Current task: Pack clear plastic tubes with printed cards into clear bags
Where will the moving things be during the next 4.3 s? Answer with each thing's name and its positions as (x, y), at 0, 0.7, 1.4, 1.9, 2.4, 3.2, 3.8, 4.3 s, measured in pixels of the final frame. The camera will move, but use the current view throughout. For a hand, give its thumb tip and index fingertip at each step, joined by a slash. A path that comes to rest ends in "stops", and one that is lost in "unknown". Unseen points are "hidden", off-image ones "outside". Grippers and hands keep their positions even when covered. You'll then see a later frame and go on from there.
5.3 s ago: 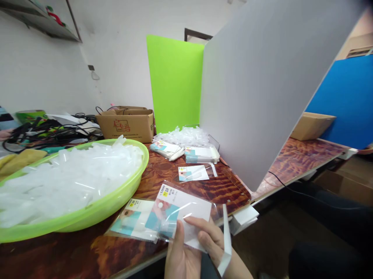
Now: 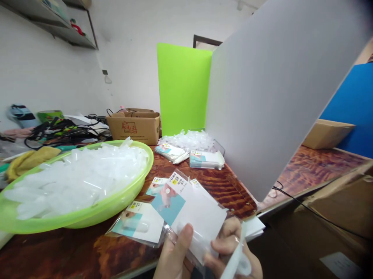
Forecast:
clear bag with printed card: (189, 215) (180, 224) (165, 206) (166, 188) stops
clear bag with printed card: hidden hidden (204, 159) (206, 159) (148, 207) (173, 209) (171, 226) (167, 225)
clear plastic tube: (198, 239) (165, 230) (162, 210) (162, 207) hidden hidden hidden hidden
clear plastic tube: (244, 265) (213, 259) hidden hidden hidden (210, 235) (167, 242) (156, 241)
left hand: (190, 223)/(198, 210) (187, 230)/(182, 216) (183, 231)/(184, 216) unknown
right hand: (205, 254)/(214, 250) (194, 253)/(186, 243) (212, 173)/(213, 167) (220, 171)/(215, 165) unknown

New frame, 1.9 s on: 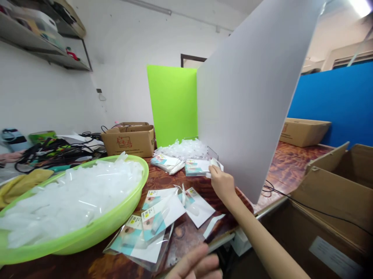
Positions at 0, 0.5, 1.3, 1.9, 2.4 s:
clear bag with printed card: (201, 167) (145, 221) (170, 220) (169, 238) (165, 238)
clear plastic tube: hidden hidden (205, 241) (163, 253) (154, 254)

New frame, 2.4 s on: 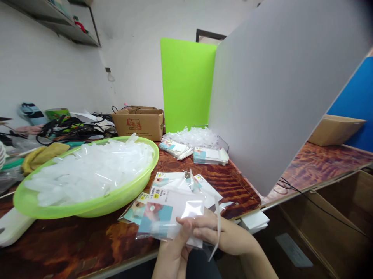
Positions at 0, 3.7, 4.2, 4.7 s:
clear bag with printed card: (174, 216) (169, 179) stops
right hand: (195, 234)/(179, 224) (194, 143)/(194, 140) (189, 137)/(190, 135) (227, 191)/(222, 183)

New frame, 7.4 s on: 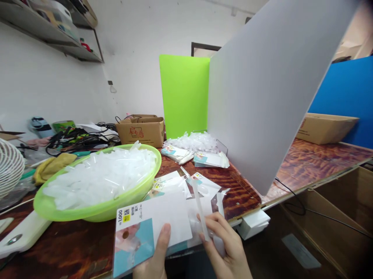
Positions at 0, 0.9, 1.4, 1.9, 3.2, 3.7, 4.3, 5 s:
clear bag with printed card: (156, 229) (183, 211) (187, 216) (188, 217) (184, 185) (181, 188) stops
clear bag with printed card: (195, 228) (221, 229) (228, 229) (217, 223) (144, 227) (152, 224) (167, 220) (152, 220)
clear plastic tube: (199, 227) hidden hidden (179, 221) (182, 189) (180, 187) stops
clear plastic tube: (219, 245) hidden hidden (210, 255) (208, 194) (211, 208) (209, 206) (182, 230)
left hand: (163, 223)/(156, 220) (176, 225)/(187, 221) (181, 228)/(191, 233) (189, 229)/(195, 228) (124, 240)/(113, 231) (134, 233)/(125, 228) (148, 226)/(139, 219) (143, 225)/(130, 213)

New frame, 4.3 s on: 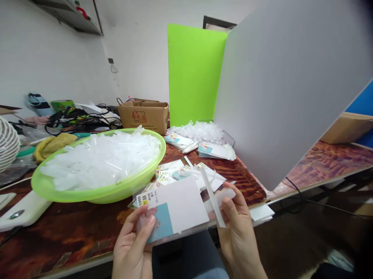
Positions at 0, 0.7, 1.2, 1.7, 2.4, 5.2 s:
clear bag with printed card: (175, 210) (158, 208) (175, 210) (161, 213) (164, 219) hidden
clear plastic tube: (220, 199) (189, 220) (169, 229) (144, 227) (150, 240) hidden
left hand: (155, 215)/(144, 206) (150, 212)/(135, 198) (169, 220)/(162, 206) (150, 218)/(149, 207) (168, 229)/(158, 218) outside
right hand: (225, 196)/(227, 186) (202, 228)/(198, 215) (178, 242)/(172, 229) (181, 238)/(175, 229) (190, 231)/(185, 226) (209, 166)/(211, 163)

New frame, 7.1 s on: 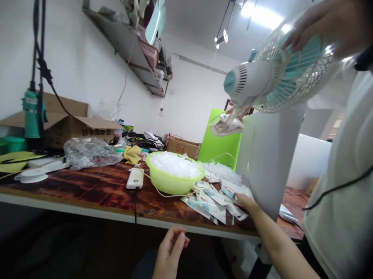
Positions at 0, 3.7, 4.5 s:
left hand: (185, 232)/(188, 234) (209, 170)/(204, 175) (213, 175)/(203, 176)

